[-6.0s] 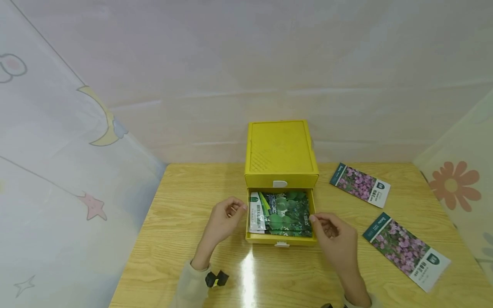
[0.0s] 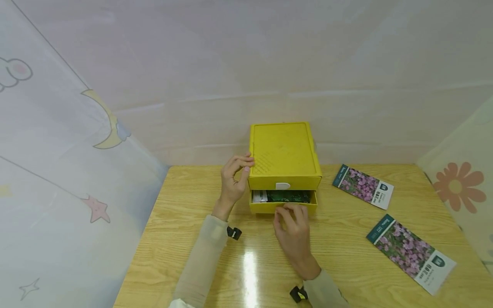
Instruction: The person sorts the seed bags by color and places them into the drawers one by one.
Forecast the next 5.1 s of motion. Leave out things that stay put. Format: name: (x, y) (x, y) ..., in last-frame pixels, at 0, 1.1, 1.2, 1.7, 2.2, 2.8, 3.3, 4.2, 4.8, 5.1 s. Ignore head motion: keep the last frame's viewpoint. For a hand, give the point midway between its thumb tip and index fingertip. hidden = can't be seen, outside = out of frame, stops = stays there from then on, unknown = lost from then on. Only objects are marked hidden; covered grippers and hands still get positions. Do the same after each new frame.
right hand: (281, 213) (282, 207) (282, 207) (282, 206) (281, 205) (282, 202) (281, 200) (284, 205) (283, 210) (283, 212)

